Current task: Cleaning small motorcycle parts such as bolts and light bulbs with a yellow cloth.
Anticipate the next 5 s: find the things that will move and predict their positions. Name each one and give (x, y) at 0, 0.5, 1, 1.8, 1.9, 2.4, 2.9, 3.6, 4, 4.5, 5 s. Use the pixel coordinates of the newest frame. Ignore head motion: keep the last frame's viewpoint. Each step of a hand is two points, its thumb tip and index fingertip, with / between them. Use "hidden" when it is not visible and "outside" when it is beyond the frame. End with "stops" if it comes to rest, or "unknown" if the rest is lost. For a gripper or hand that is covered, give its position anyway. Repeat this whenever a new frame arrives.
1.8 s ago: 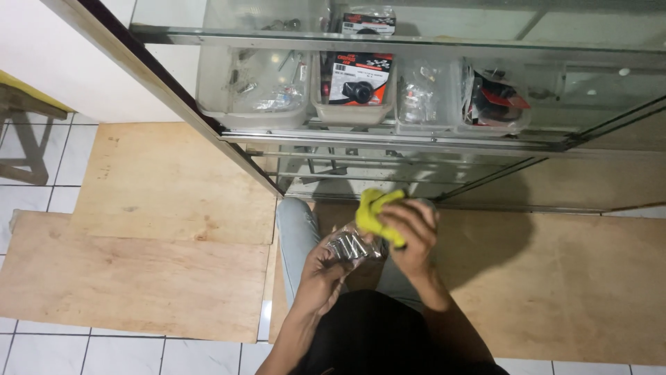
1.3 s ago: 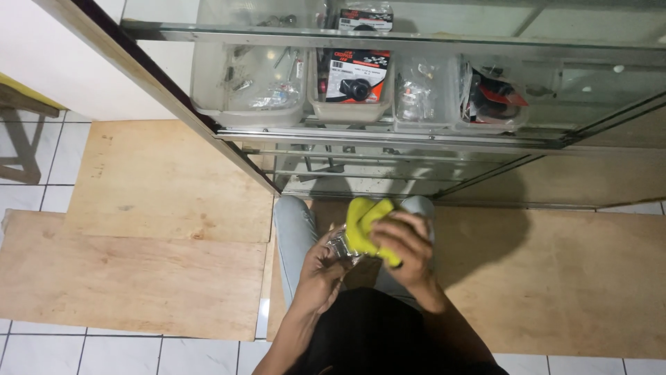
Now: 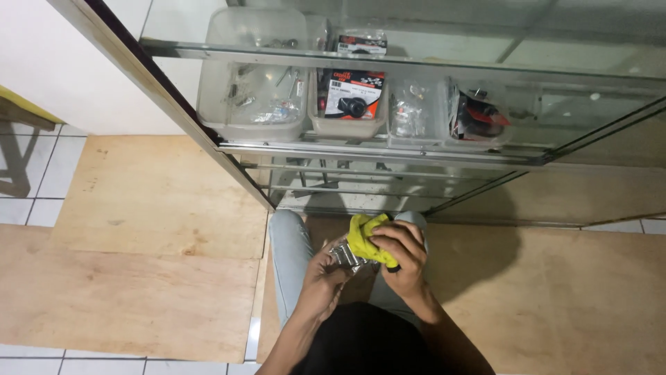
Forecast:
yellow cloth: (365, 239) (358, 261) (368, 266) (370, 244) (358, 262) (363, 249) (357, 245) (361, 243) (361, 243) (363, 244) (363, 251)
small clear bag of bolts: (347, 256) (335, 271) (356, 285) (360, 270) hidden hidden hidden hidden hidden hidden hidden
left hand: (350, 279)/(353, 235) (351, 280)/(359, 251) (352, 302)/(361, 268) (355, 284)/(364, 252) (355, 264)/(360, 251) (360, 261)/(368, 241) (355, 261)/(360, 241) (355, 263)/(363, 240) (357, 264)/(365, 241) (361, 262)/(368, 242) (361, 258)/(368, 231)
right hand: (376, 243)/(372, 239) (362, 277)/(362, 269) (380, 272)/(373, 267) (372, 251)/(376, 246) (363, 274)/(361, 271) (374, 258)/(367, 253) (365, 255)/(359, 249) (371, 251)/(365, 244) (372, 252)/(364, 244) (374, 252)/(366, 244) (369, 260)/(368, 259)

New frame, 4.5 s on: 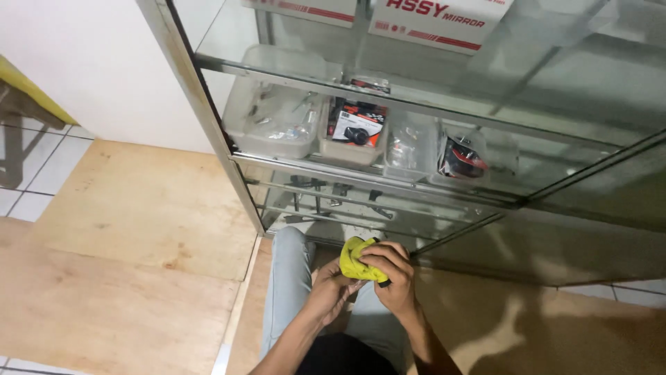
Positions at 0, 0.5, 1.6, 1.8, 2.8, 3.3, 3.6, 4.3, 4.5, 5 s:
right hand: (367, 268)/(361, 259) (362, 275)/(361, 273) (366, 276)/(361, 269) stops

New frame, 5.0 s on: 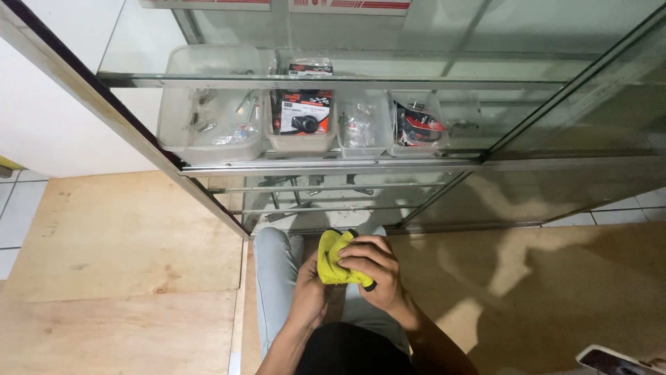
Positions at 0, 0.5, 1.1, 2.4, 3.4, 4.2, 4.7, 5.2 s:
yellow cloth: (334, 258) (335, 257) (336, 256) (340, 267) (343, 247) (329, 233) (334, 227) (355, 210)
small clear bag of bolts: hidden hidden hidden hidden (321, 232) (312, 213) (318, 211) (325, 224)
left hand: (336, 271)/(341, 249) (337, 269)/(342, 248) (338, 268)/(342, 244) (332, 266)/(341, 242) (311, 230)/(322, 216) (303, 220)/(311, 209) (310, 222)/(315, 211) (305, 219)/(319, 210)
right hand: (344, 266)/(340, 262) (345, 265)/(339, 261) (344, 265)/(340, 261) (339, 287)/(341, 281) (349, 265)/(347, 257) (338, 252)/(334, 240) (341, 244)/(330, 238) (363, 218)/(356, 211)

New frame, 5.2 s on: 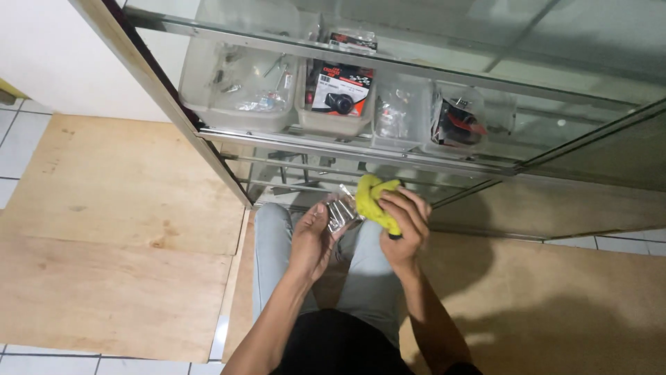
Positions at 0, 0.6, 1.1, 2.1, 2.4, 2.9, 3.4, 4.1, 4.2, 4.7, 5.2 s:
yellow cloth: (376, 202) (356, 232) (345, 246) (339, 231) (362, 220) (363, 218) (352, 233) (371, 232) (372, 232) (369, 212) (354, 235)
small clear bag of bolts: (340, 210) (328, 239) (326, 229) (322, 222) (328, 223) (327, 227) (325, 229) (316, 222) (316, 222) (326, 228) (316, 224)
left hand: (321, 204)/(336, 195) (334, 208)/(345, 221) (324, 208)/(338, 216) (315, 210)/(329, 209) (313, 205)/(330, 198) (311, 208)/(331, 205) (318, 209)/(340, 208) (331, 225)/(321, 197) (331, 226)/(324, 201) (311, 210)/(328, 206) (297, 206)/(313, 208)
right hand: (384, 212)/(376, 203) (363, 262)/(353, 252) (343, 268)/(339, 263) (340, 254)/(332, 247) (375, 236)/(361, 228) (373, 232)/(364, 226) (366, 246)/(351, 242) (375, 237)/(377, 234) (377, 236)/(378, 233) (378, 224)/(371, 220) (371, 271)/(358, 253)

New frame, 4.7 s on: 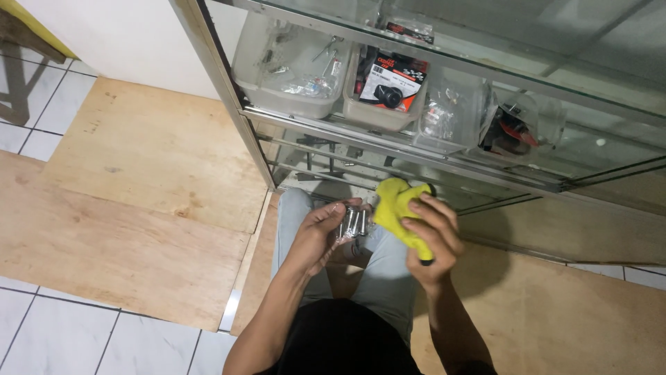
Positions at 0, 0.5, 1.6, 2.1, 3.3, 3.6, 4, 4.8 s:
yellow cloth: (401, 211) (382, 232) (364, 215) (377, 196) (378, 198) (378, 199) (397, 200) (429, 198)
small clear bag of bolts: (354, 222) (344, 216) hidden (353, 187) (353, 189) (352, 189) (367, 193) (403, 181)
left hand: (343, 201)/(359, 200) (328, 196)/(342, 200) (351, 190)/(363, 184) (341, 184)/(355, 167) (355, 195)/(356, 174) (356, 195)/(358, 173) (365, 194)/(369, 172) (392, 174)/(405, 166)
right hand: (409, 224)/(401, 220) (395, 270)/(383, 251) (359, 241)/(352, 234) (380, 220)/(371, 210) (392, 213)/(374, 207) (392, 213)/(375, 208) (407, 215)/(393, 209) (435, 212)/(422, 203)

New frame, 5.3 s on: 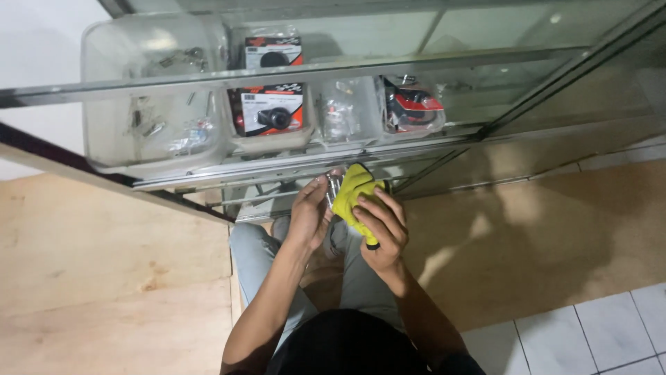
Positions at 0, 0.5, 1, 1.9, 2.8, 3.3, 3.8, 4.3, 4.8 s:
yellow cloth: (355, 198) (349, 205) (345, 211) (352, 204) (352, 209) (349, 232) (344, 249) (341, 237) (348, 210)
small clear bag of bolts: (334, 187) (330, 189) (326, 197) (328, 211) (324, 208) (314, 219) (315, 232) (316, 247) (341, 259)
left hand: (321, 179)/(335, 178) (322, 179)/(332, 187) (318, 182)/(327, 195) (315, 195)/(329, 190) (309, 205)/(321, 190) (329, 238)/(322, 209) (337, 261)/(334, 230) (342, 271)/(339, 249) (343, 278)/(350, 249)
right hand: (364, 213)/(350, 208) (357, 217)/(341, 214) (355, 223)/(337, 220) (361, 226)/(351, 214) (361, 235)/(350, 220) (366, 261)/(351, 251) (351, 277)/(342, 268) (353, 259)/(344, 250) (352, 216)/(346, 214)

